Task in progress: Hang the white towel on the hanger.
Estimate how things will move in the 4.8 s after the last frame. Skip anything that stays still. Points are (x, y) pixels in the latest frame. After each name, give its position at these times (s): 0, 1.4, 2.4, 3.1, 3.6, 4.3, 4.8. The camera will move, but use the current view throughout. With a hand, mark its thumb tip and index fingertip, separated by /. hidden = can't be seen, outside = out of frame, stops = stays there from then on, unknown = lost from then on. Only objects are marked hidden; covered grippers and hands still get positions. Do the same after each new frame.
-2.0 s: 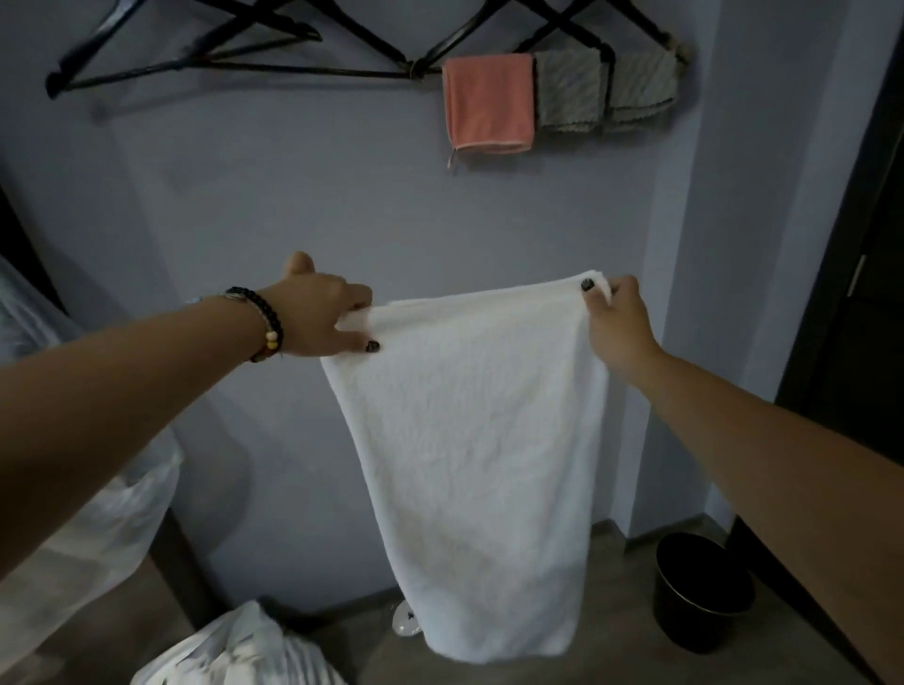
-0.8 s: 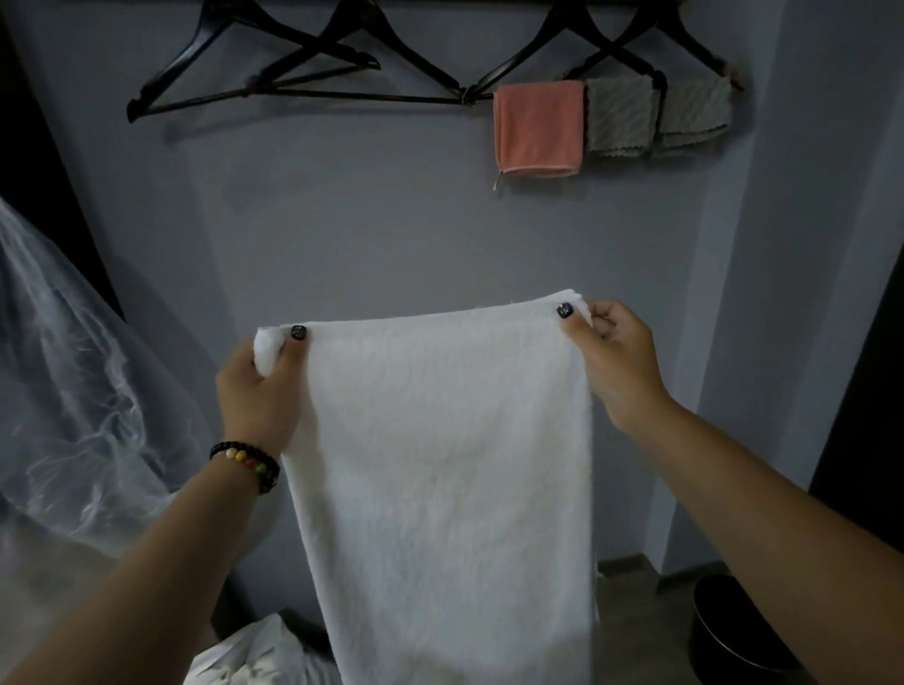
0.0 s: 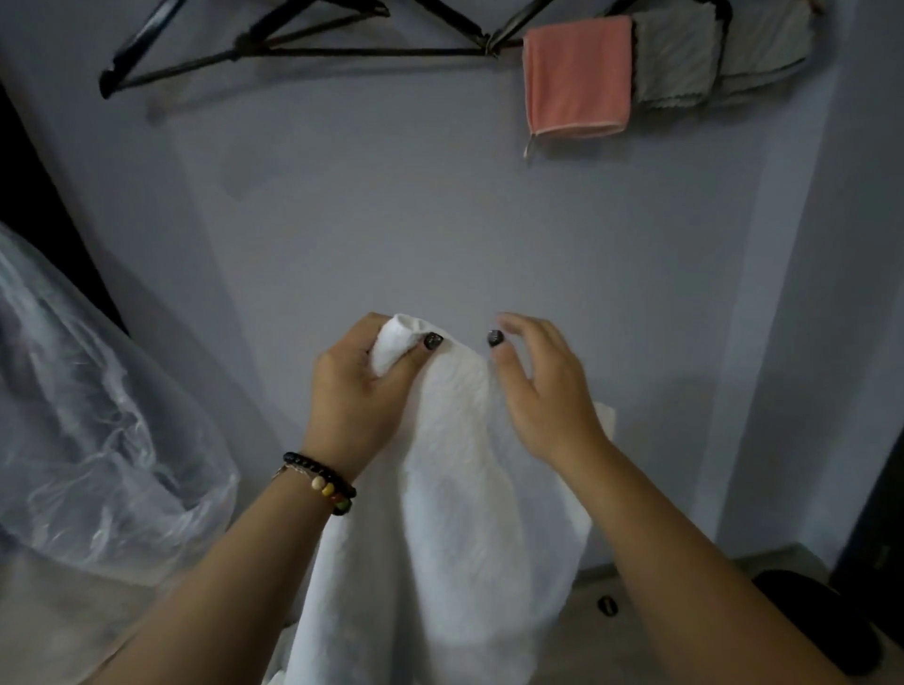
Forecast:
white towel: (452, 523) (389, 216) (372, 191) (466, 307) (525, 390) (507, 540) (545, 634)
black wooden hanger: (367, 28) outside outside (469, 197) (507, 310) (512, 405) (547, 474)
left hand: (427, 336)/(419, 339) (367, 99)/(362, 120) (357, 122)/(355, 143) (452, 235)/(449, 269) (485, 318)/(491, 338) (489, 429)/(497, 456) (512, 487)/(505, 489)
right hand: (497, 341)/(486, 330) (435, 15)/(441, 5) (432, 28)/(445, 34) (498, 271)/(492, 260) (556, 377)/(541, 359) (523, 511)/(503, 456) (541, 538)/(548, 524)

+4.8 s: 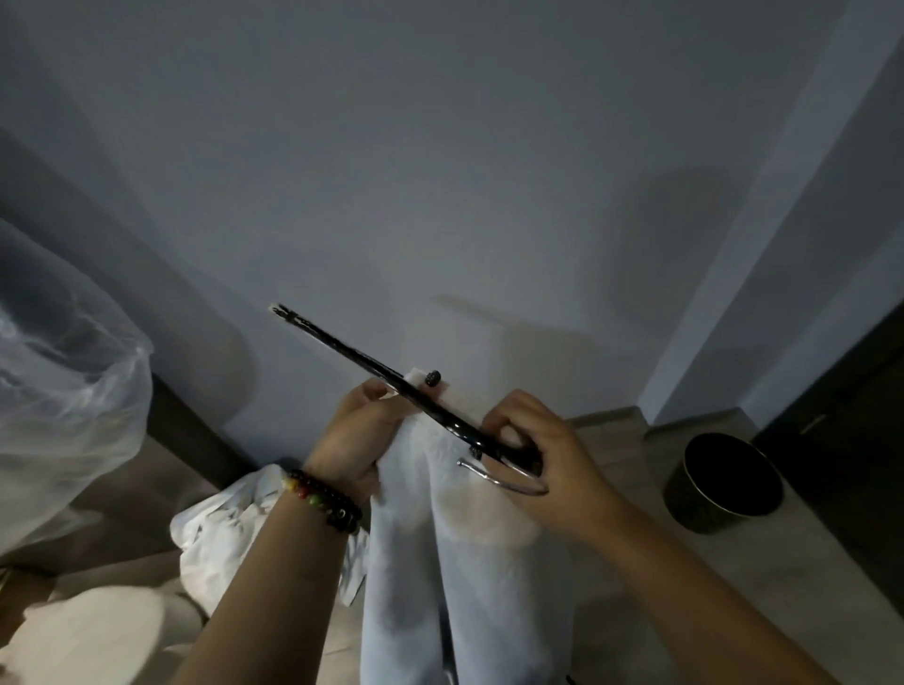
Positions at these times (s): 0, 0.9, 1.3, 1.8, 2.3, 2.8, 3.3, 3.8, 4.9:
white towel: (466, 565) (554, 548) (517, 581) (524, 481) (533, 410) (528, 413) (541, 446) (581, 464) (561, 436)
black wooden hanger: (466, 431) (509, 493) (472, 505) (470, 533) (433, 487) (397, 416) (449, 399) (465, 406) (478, 273)
left hand: (446, 395)/(440, 390) (470, 375)/(498, 392) (447, 383)/(461, 389) (435, 408)/(446, 425) (455, 374)/(447, 389) (432, 315)/(420, 325) (523, 319)/(503, 323) (539, 344)/(521, 344) (412, 316)/(431, 305)
right hand: (479, 451)/(486, 441) (533, 460)/(539, 434) (512, 446)/(515, 463) (514, 358)/(507, 371) (555, 222)/(565, 248) (648, 285)/(644, 316) (659, 376)/(686, 361) (585, 328)/(624, 356) (561, 323)/(608, 329)

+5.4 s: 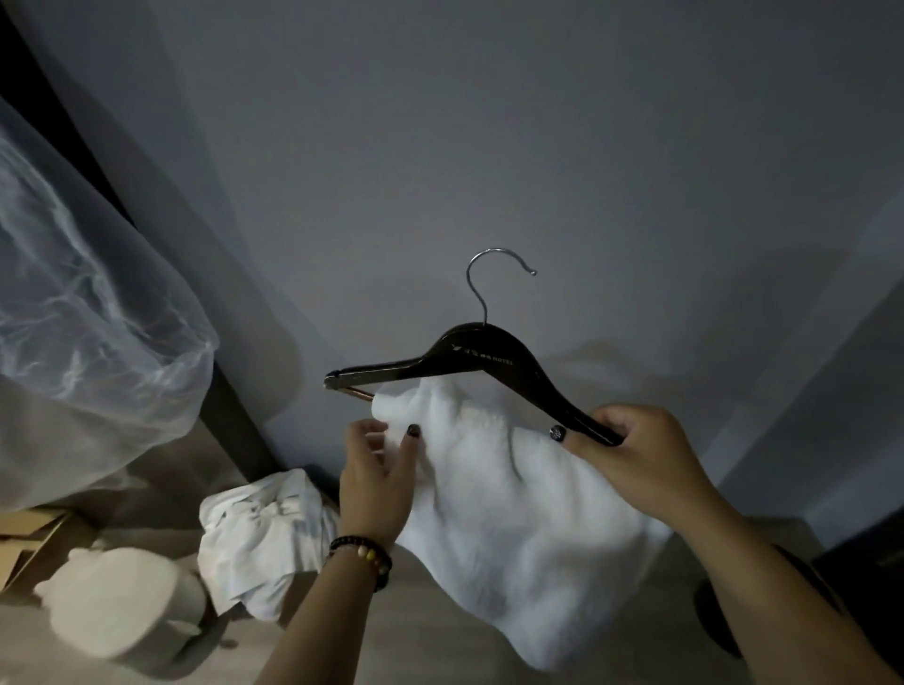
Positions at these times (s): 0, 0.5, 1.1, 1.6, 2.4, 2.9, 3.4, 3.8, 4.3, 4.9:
white towel: (508, 516) (513, 536) (517, 525) (538, 542) (568, 540) (554, 542) (561, 537) (552, 502) (525, 440) (492, 346)
black wooden hanger: (480, 350) (545, 343) (509, 327) (552, 344) (604, 374) (580, 368) (619, 359) (643, 320) (531, 218) (563, 50)
left hand: (413, 428)/(389, 426) (376, 444)/(386, 462) (417, 384)/(420, 421) (397, 402)/(446, 422) (460, 449)/(461, 462) (447, 435)/(436, 446) (478, 404)/(458, 436) (444, 391)/(422, 385) (404, 318)/(409, 336) (404, 368)/(407, 372)
right hand: (556, 432)/(608, 456) (608, 436)/(659, 476) (592, 409)/(632, 436) (569, 376)/(625, 419) (606, 426)/(665, 459) (592, 407)/(665, 440) (621, 401)/(683, 446) (643, 363)/(708, 409) (544, 271)/(625, 284) (547, 119)/(616, 148)

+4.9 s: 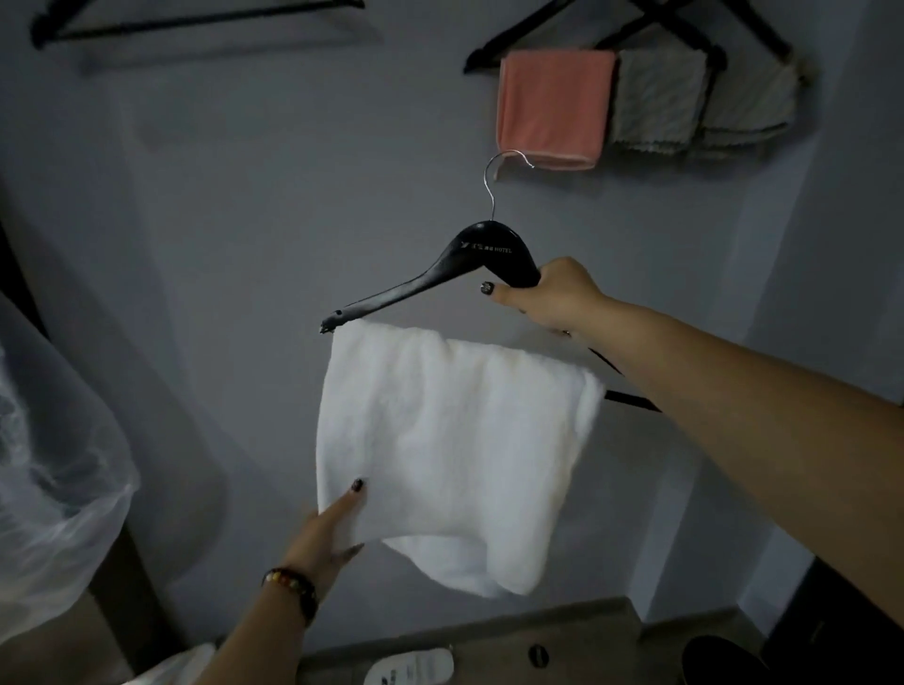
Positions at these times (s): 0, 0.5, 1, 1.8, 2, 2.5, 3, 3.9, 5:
white towel: (452, 452) (412, 403) (444, 354) (480, 358) (483, 350) (479, 354) (498, 353) (577, 398) (466, 167)
black wooden hanger: (487, 247) (421, 190) (493, 141) (560, 133) (546, 118) (530, 90) (595, 75) (609, 130) outside
left hand: (371, 483)/(368, 489) (370, 409)/(414, 415) (355, 370)/(350, 378) (376, 374)/(383, 381) (382, 387)/(383, 393) (432, 412)/(459, 422) (451, 417)/(439, 434) (499, 217)/(459, 180) outside
right hand: (481, 285)/(528, 304) (429, 202)/(456, 242) (502, 157)/(520, 186) (566, 145)/(580, 174) (552, 129)/(566, 162) (538, 109)/(550, 153) (598, 90)/(617, 136) (611, 145)/(640, 187) outside/(506, 10)

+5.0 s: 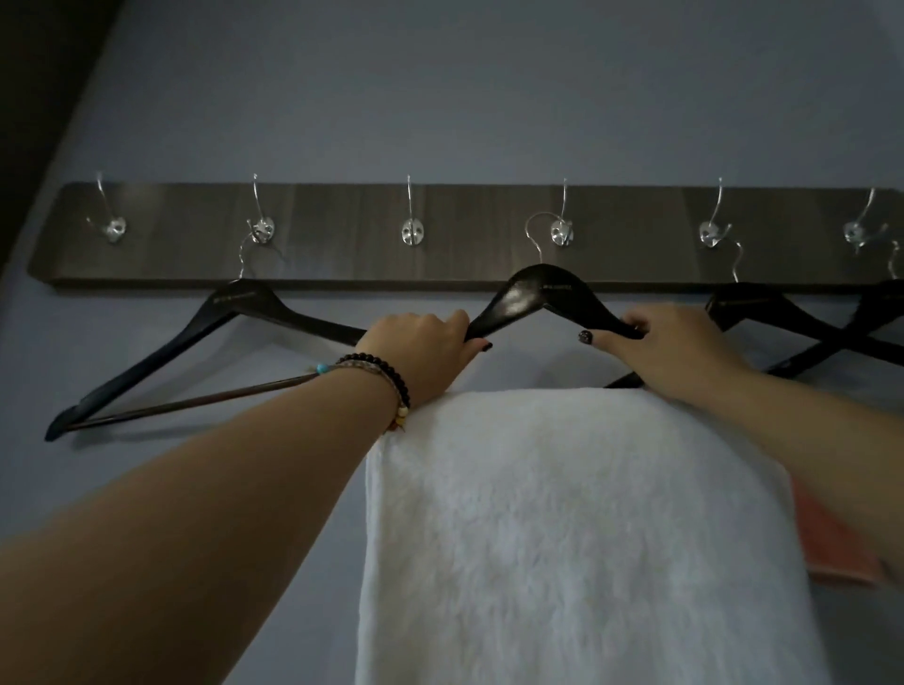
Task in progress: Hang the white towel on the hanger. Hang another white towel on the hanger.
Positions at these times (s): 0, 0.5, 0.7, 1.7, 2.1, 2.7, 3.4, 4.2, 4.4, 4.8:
white towel: (579, 544) (598, 500) (589, 510) (606, 622) stops
black wooden hanger: (544, 290) (566, 268) (569, 284) (603, 292) (603, 292) (603, 292) hidden hidden hidden hidden
left hand: (479, 334)/(444, 333) (518, 289)/(491, 288) (514, 309)/(481, 313) (496, 429)/(443, 359) outside/(380, 588) unknown
right hand: (585, 332)/(635, 358) (599, 293)/(634, 320) (599, 314)/(634, 340) (748, 431)/(748, 347) unknown

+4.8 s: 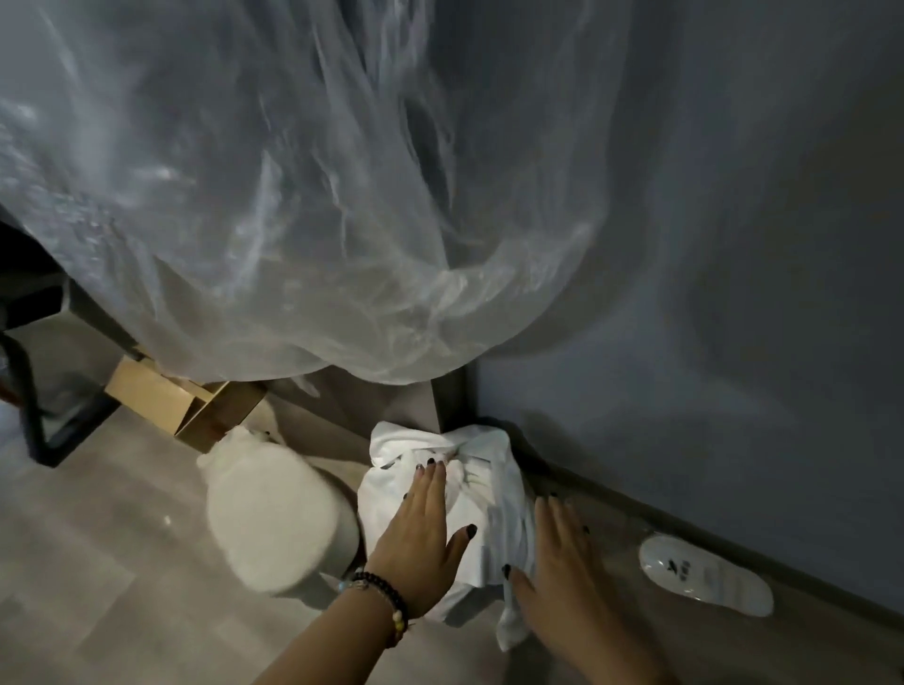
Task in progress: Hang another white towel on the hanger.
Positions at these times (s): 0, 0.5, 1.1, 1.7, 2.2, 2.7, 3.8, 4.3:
white towel: (459, 508) (459, 508) (450, 519) (416, 634) hidden hidden hidden hidden
left hand: (470, 513)/(435, 451) (432, 476)/(405, 449) (408, 445)/(408, 453) (403, 500)/(432, 494) unknown
right hand: (503, 552)/(544, 482) (466, 514)/(496, 477) (461, 510)/(485, 475) (445, 587)/(499, 482) unknown

